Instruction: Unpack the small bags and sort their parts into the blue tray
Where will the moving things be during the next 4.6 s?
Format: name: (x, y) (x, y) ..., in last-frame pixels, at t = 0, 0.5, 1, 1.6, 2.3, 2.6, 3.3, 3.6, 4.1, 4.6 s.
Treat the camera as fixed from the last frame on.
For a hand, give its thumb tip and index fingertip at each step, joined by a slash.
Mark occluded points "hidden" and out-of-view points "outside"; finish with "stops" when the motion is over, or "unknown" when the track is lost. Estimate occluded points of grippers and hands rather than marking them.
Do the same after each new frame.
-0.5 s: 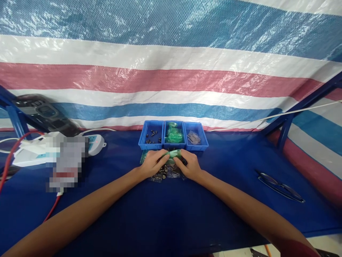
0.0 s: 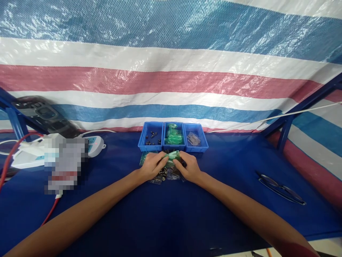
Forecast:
left hand: (167, 158)/(166, 162) (168, 157)/(170, 156) (168, 157)/(167, 160) (170, 160)/(170, 160) (169, 159)/(172, 151) (169, 158)/(171, 154) stops

